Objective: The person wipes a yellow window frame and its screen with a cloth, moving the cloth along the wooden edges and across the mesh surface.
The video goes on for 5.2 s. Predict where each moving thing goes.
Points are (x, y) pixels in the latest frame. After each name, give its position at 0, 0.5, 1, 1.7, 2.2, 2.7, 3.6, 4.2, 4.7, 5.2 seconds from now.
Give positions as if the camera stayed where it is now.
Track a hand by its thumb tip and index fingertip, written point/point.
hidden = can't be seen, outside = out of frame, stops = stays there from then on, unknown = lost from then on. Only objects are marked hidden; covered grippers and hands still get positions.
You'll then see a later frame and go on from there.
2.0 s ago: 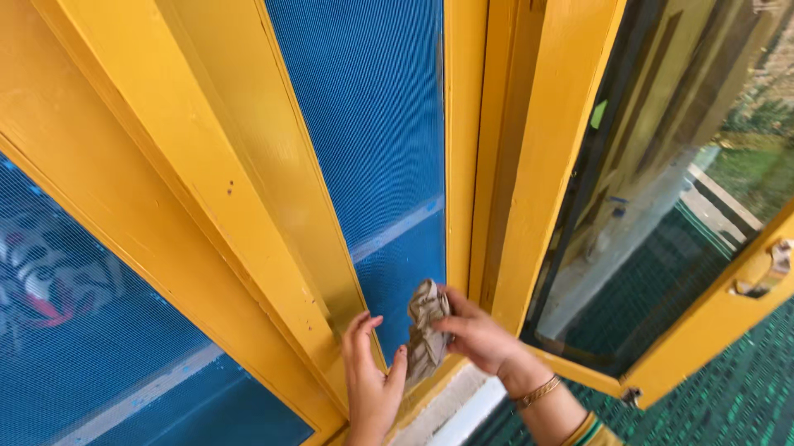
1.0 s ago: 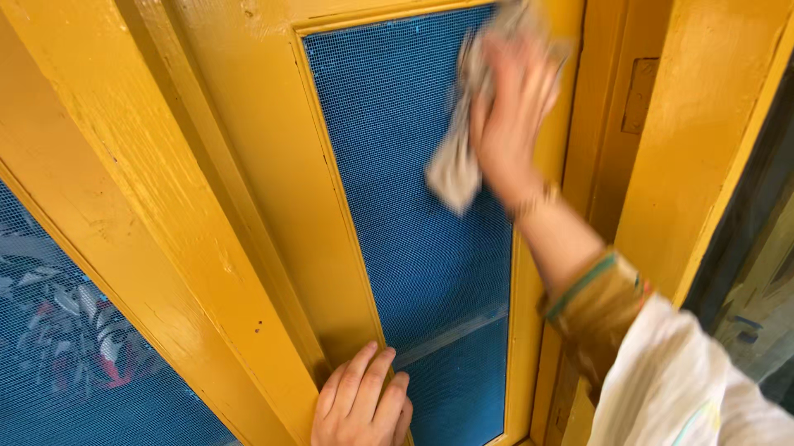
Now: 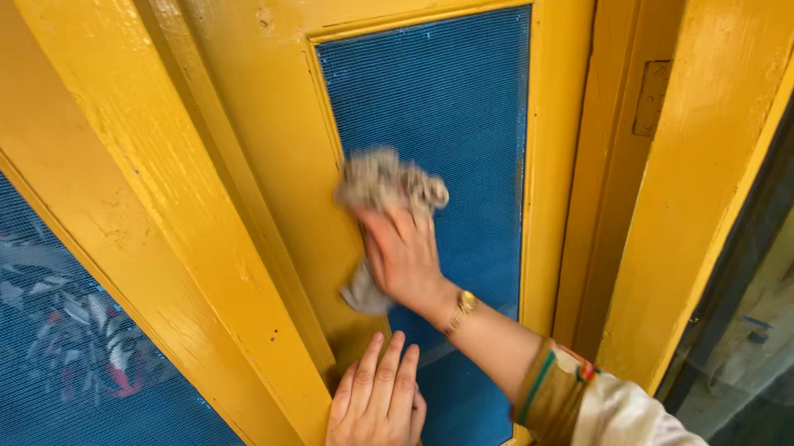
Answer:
beige cleaning cloth: (385, 204) (341, 93) (513, 198) (467, 178) (462, 225) (435, 348) (498, 300) (509, 349) (435, 381) (528, 276)
left hand: (405, 379)/(408, 344) (402, 388)/(404, 356) (415, 389)/(413, 370) (420, 357)/(418, 349) (424, 343)/(403, 299) (403, 258)/(360, 223) (400, 269)/(381, 229) (400, 270)/(382, 235) (397, 276)/(380, 239) (471, 369)/(453, 331)
right hand: (379, 233)/(367, 204) (355, 132)/(332, 110) (532, 198)/(526, 172) (454, 210)/(465, 186) (455, 244)/(449, 222) (439, 363)/(421, 352) (499, 308)/(489, 301) (500, 361)/(499, 339) (431, 399)/(421, 374) (500, 305)/(503, 286)

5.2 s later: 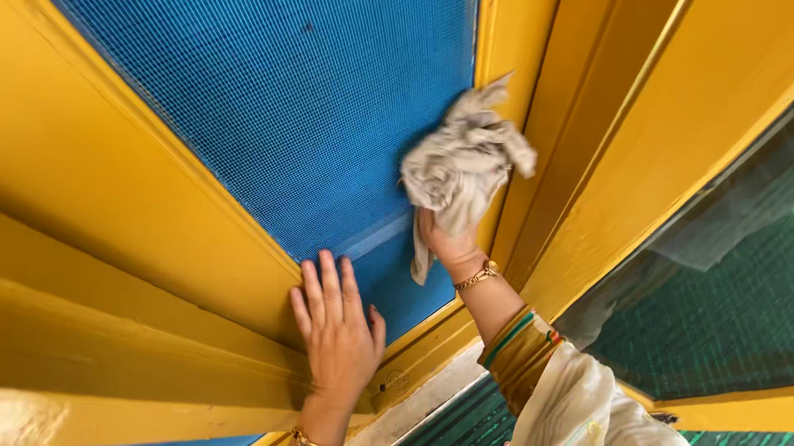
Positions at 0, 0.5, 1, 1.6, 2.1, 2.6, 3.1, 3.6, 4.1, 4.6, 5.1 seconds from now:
beige cleaning cloth: (463, 167) (403, 306) (454, 301) (444, 303) (426, 311) (421, 315) (256, 299) (355, 341) (375, 249) (353, 242) (390, 325)
left hand: (368, 308)/(340, 260) (353, 333)/(335, 288) (331, 344)/(320, 302) (324, 352)/(318, 321) (321, 353)/(315, 324) (315, 355)/(309, 327) (300, 358)/(286, 326) (305, 357)/(295, 324) (313, 358)/(297, 328) (316, 358)/(300, 331) (322, 359)/(313, 335)
right hand: (423, 208)/(427, 183) (369, 315)/(388, 300) (415, 306)/(432, 288) (402, 319)/(411, 301) (372, 343)/(373, 325) (361, 338)/(360, 334) (265, 330)/(252, 302) (356, 323)/(357, 315) (339, 256)/(345, 253) (329, 264)/(338, 255) (385, 285)/(391, 279)

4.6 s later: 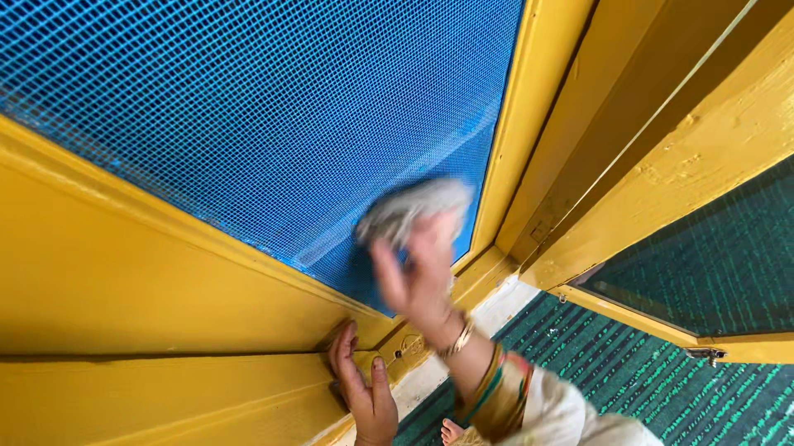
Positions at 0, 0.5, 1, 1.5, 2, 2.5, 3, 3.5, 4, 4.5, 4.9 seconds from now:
beige cleaning cloth: (416, 211) (445, 306) (430, 325) (421, 326) (400, 345) (480, 335) (572, 350) hidden outside hidden hidden
left hand: (377, 358)/(352, 328) (382, 358)/(365, 331) (376, 362)/(373, 342) (381, 357)/(381, 343) (411, 366)/(383, 329) (445, 331)/(451, 311) outside/(649, 412) unknown
right hand: (388, 243)/(399, 230) (433, 261)/(438, 254) (415, 292)/(411, 296) (449, 272)/(442, 279) (413, 334)/(406, 343) (537, 334)/(509, 259) (637, 324)/(530, 290) unknown

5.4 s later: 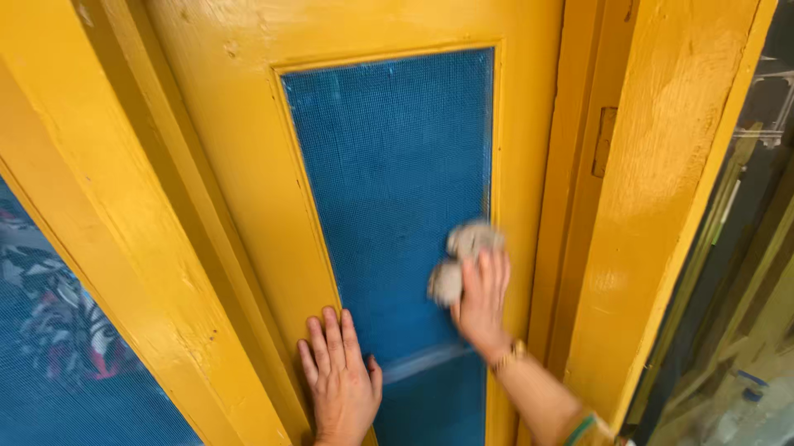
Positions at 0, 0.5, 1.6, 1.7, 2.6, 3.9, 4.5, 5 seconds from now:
beige cleaning cloth: (464, 258) (415, 333) (450, 282) (467, 283) (317, 158) (497, 131) (476, 188) (429, 403)
left hand: (370, 359)/(342, 312) (356, 356)/(318, 319) (363, 363)/(339, 316) (367, 364)/(342, 318) (361, 385)/(340, 339) (356, 307)/(309, 270) (343, 279)/(313, 241) (359, 282)/(330, 249)
right hand: (459, 288)/(465, 251) (422, 352)/(410, 334) (461, 311)/(442, 295) (472, 308)/(464, 285) (314, 220)/(318, 173) (479, 170)/(502, 128) (449, 230)/(483, 190) (422, 421)/(404, 408)

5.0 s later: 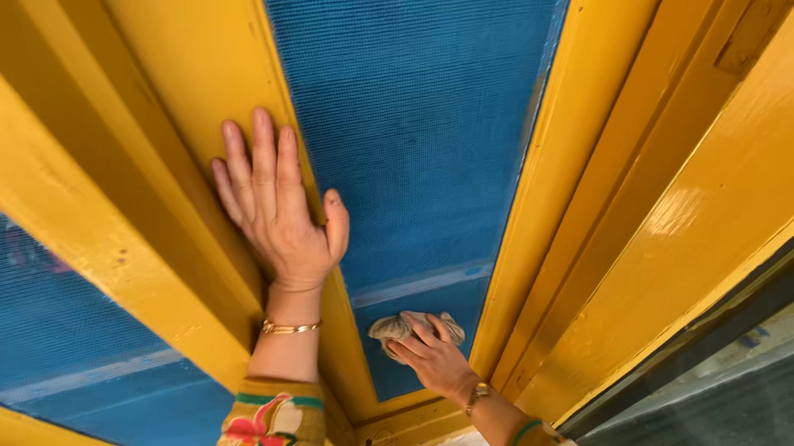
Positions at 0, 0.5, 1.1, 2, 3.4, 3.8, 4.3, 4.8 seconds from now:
beige cleaning cloth: (414, 331) (492, 237) (446, 240) (452, 330) (403, 312) (465, 318) (342, 397) hidden
left hand: (327, 184)/(281, 125) (360, 238)/(327, 181) (394, 383)/(391, 327) (375, 392)/(365, 346) (351, 363)/(354, 355) (358, 379)/(366, 370) (298, 425)/(318, 416) unknown
right hand: (403, 349)/(385, 333) (475, 266)/(494, 230) (420, 273)/(442, 245) (436, 335)/(456, 324) (380, 318)/(402, 314) (436, 314)/(466, 317) (370, 384)/(348, 375) outside

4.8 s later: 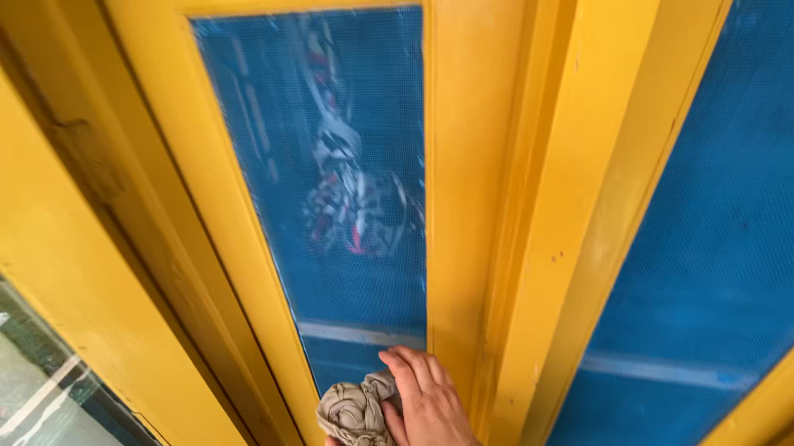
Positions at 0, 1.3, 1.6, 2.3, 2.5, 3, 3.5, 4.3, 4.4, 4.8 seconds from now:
beige cleaning cloth: hidden (349, 74) (279, 31) (282, 295) (241, 152) (343, 299) (342, 167) (303, 256) (285, 285) (387, 333)
right hand: (392, 399)/(387, 361) (373, 215)/(368, 192) (389, 222)/(380, 205) (383, 209)/(381, 186) (383, 215)/(373, 184) (381, 215)/(375, 190) (376, 205)/(371, 189) (387, 217)/(378, 210) (387, 219)/(378, 210) (377, 218)/(373, 213)

